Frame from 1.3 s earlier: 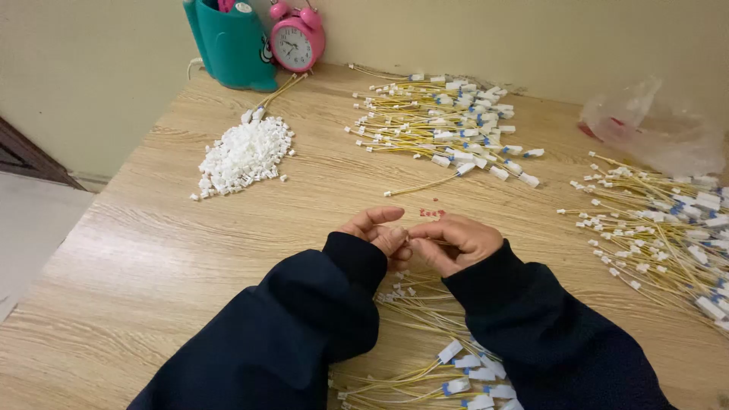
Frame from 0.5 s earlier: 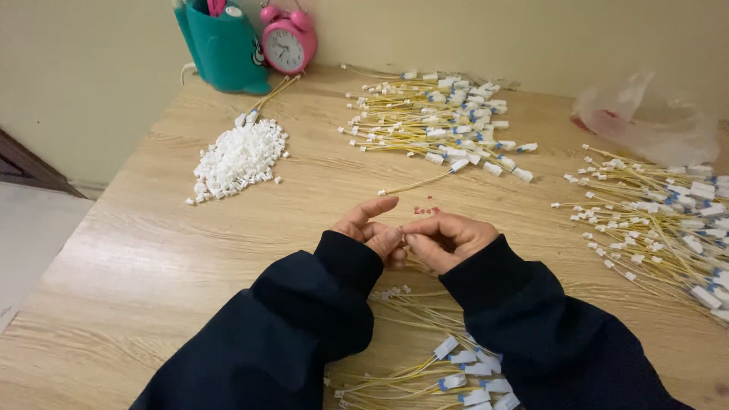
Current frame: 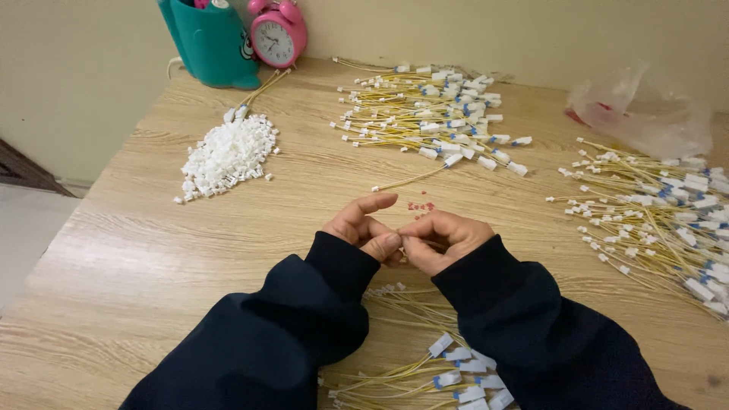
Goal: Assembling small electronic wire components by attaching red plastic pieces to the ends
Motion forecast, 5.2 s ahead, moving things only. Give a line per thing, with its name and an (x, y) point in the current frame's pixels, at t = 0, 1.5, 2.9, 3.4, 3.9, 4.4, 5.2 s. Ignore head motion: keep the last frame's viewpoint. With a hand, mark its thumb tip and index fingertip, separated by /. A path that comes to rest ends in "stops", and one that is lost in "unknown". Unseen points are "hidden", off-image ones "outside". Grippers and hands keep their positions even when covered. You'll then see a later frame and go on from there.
yellow wire with white connectors: (433, 243) (436, 261) (436, 261) (436, 261) (436, 261) hidden hidden
yellow wire with white connectors: (420, 177) (446, 208) (444, 243) (441, 251) (430, 253) (421, 254) (411, 251)
left hand: (400, 237)/(393, 201) (381, 211)/(375, 180) (391, 228)/(390, 223) (398, 241)/(398, 228) (399, 240)/(403, 230) (398, 225)/(402, 222) (399, 226)/(401, 227)
right hand: (406, 239)/(400, 229) (473, 219)/(473, 217) (468, 245)/(464, 238) (422, 217)/(421, 211) (414, 213)/(422, 211) (408, 213)/(404, 216) (401, 221)/(397, 217)

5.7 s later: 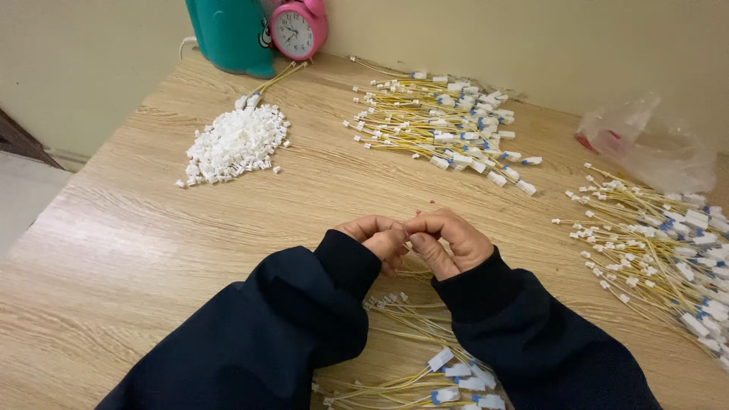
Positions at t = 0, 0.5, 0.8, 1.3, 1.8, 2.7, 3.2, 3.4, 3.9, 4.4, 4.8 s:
yellow wire with white connectors: (417, 260) (418, 260) (420, 257) (442, 248) stops
left hand: (405, 232)/(406, 235) (404, 237)/(407, 238) (401, 234)/(402, 223) (401, 235)/(396, 212) (401, 231)/(395, 212) (403, 236)/(398, 217) (399, 230)/(395, 210) (400, 227)/(398, 210) stops
right hand: (411, 230)/(404, 225) (405, 237)/(406, 229) (414, 232)/(411, 226) (415, 233)/(413, 229) (412, 234)/(410, 232) (413, 240)/(411, 237) (417, 235)/(412, 228) (415, 236)/(409, 225) (416, 246)/(412, 232) (410, 240)/(412, 229) (414, 240)/(412, 232)

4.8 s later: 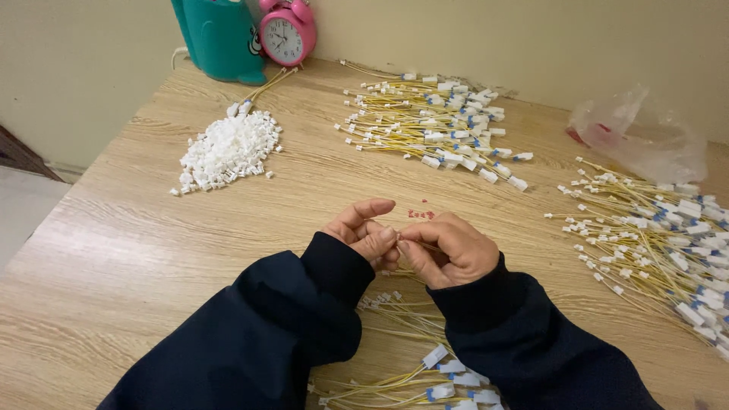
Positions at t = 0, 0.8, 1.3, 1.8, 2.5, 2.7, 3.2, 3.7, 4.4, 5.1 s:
yellow wire with white connectors: (433, 249) (435, 253) (435, 256) (440, 253) (438, 258) (442, 250) (440, 253) (434, 257) (445, 271) (445, 271)
yellow wire with white connectors: hidden hidden hidden hidden hidden hidden hidden hidden (410, 152) (434, 193)
left hand: (393, 230)/(392, 208) (395, 233)/(392, 208) (396, 234)/(395, 208) (389, 232)/(387, 200) (398, 239)/(395, 205) (395, 235)/(390, 198) (400, 236)/(396, 202) (397, 233)/(393, 205) (416, 294)/(420, 284) (366, 201)/(353, 179)
right hand: (404, 240)/(402, 232) (411, 243)/(404, 234) (411, 246)/(403, 237) (405, 238)/(400, 227) (411, 243)/(402, 243) (412, 236)/(406, 226) (409, 239)/(408, 229) (406, 242)/(405, 228) (445, 169)/(451, 160) (492, 223)/(487, 214)

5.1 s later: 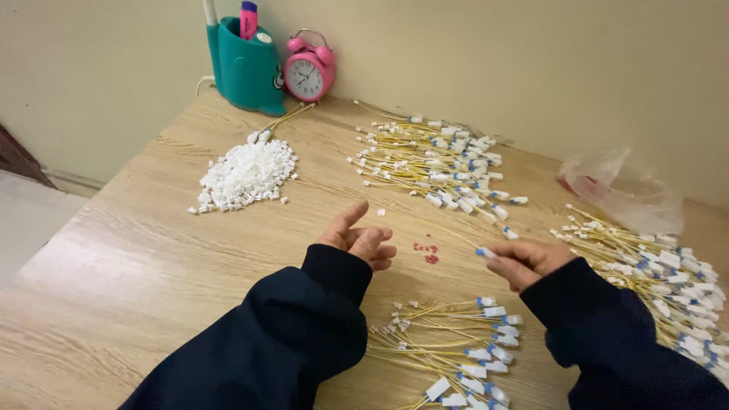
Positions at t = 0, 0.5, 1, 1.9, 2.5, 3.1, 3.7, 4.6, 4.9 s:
yellow wire with white connectors: (439, 228) (444, 252) (447, 260) (443, 289) (427, 280) (424, 288) (420, 285) (441, 270) (439, 276)
tiny red plastic piece: (428, 235) (428, 235) (428, 235) (429, 235) (411, 254) hidden hidden hidden (406, 259)
left hand: (378, 231)/(365, 209) (382, 238)/(386, 232) (389, 249)/(391, 237) (402, 273)/(403, 266) (408, 262)/(409, 260) (404, 257)/(405, 261) (402, 257)/(404, 262) (392, 254)/(394, 247) (396, 255)/(392, 246)
right hand: (492, 259)/(487, 250) (512, 277)/(499, 273) (505, 283)/(496, 267) (424, 231)/(429, 231) (415, 256)/(414, 253) (410, 258)/(410, 257) (409, 265)/(397, 261) (418, 258)/(411, 250) (409, 260)/(406, 254)

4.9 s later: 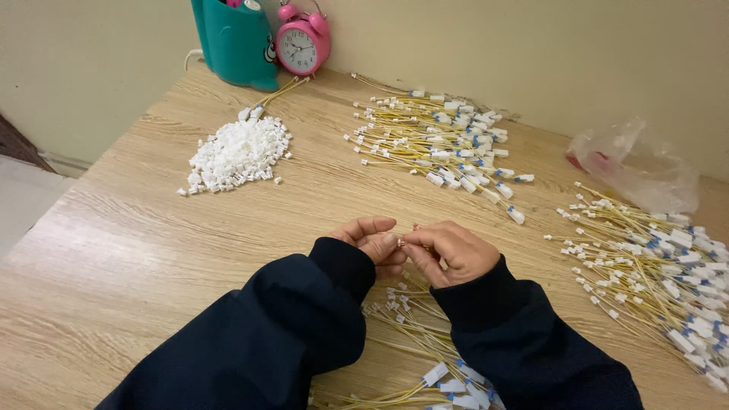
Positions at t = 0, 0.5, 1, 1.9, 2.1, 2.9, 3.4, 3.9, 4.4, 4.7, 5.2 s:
yellow wire with white connectors: (439, 260) (436, 264) (440, 263) (445, 259) (446, 266) (445, 273) (447, 288) stops
yellow wire with white connectors: hidden hidden hidden hidden hidden hidden hidden (490, 171) (501, 178) (465, 206) (452, 231)
left hand: (394, 238)/(391, 228) (399, 241)/(394, 232) (396, 238)/(391, 222) (403, 244)/(397, 221) (409, 245)/(406, 224) (404, 258)/(404, 234) (403, 292)/(418, 287) (406, 264)/(405, 247) (390, 240)/(392, 226) (388, 230)/(386, 211) (390, 231)/(394, 217)
right hand: (406, 243)/(403, 237) (406, 247)/(402, 241) (406, 243)/(404, 236) (412, 248)/(415, 237) (410, 255)/(413, 244) (418, 263)/(413, 255) (488, 207)/(494, 201) (514, 184)/(519, 171) (525, 185)/(531, 182) (499, 216)/(498, 212) (485, 239)/(487, 235)

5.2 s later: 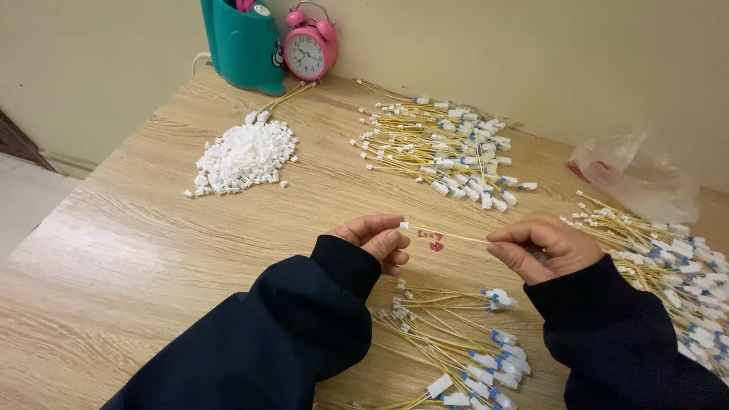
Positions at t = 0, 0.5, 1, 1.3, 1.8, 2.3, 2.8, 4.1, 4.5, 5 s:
yellow wire with white connectors: (458, 237) (457, 251) (450, 278) (446, 279) (446, 281) (447, 283) (435, 286) (430, 281) stops
tiny red plastic piece: hidden hidden hidden hidden hidden (432, 220) (420, 257) hidden hidden hidden
left hand: (396, 236)/(400, 221) (409, 247)/(408, 236) (413, 265)/(410, 259) (411, 265)/(408, 258) (411, 266)/(411, 260) (412, 265)/(411, 257) (418, 261)/(417, 259) (414, 256)/(415, 257) stops
right hand: (491, 245)/(493, 241) (492, 250)/(492, 257) (440, 236)/(439, 234) (427, 235)/(426, 233) (420, 234)/(428, 231) (434, 222)/(436, 222) (422, 254)/(422, 258) (415, 256)/(411, 249) (418, 259)/(414, 255) (412, 261)/(402, 258)

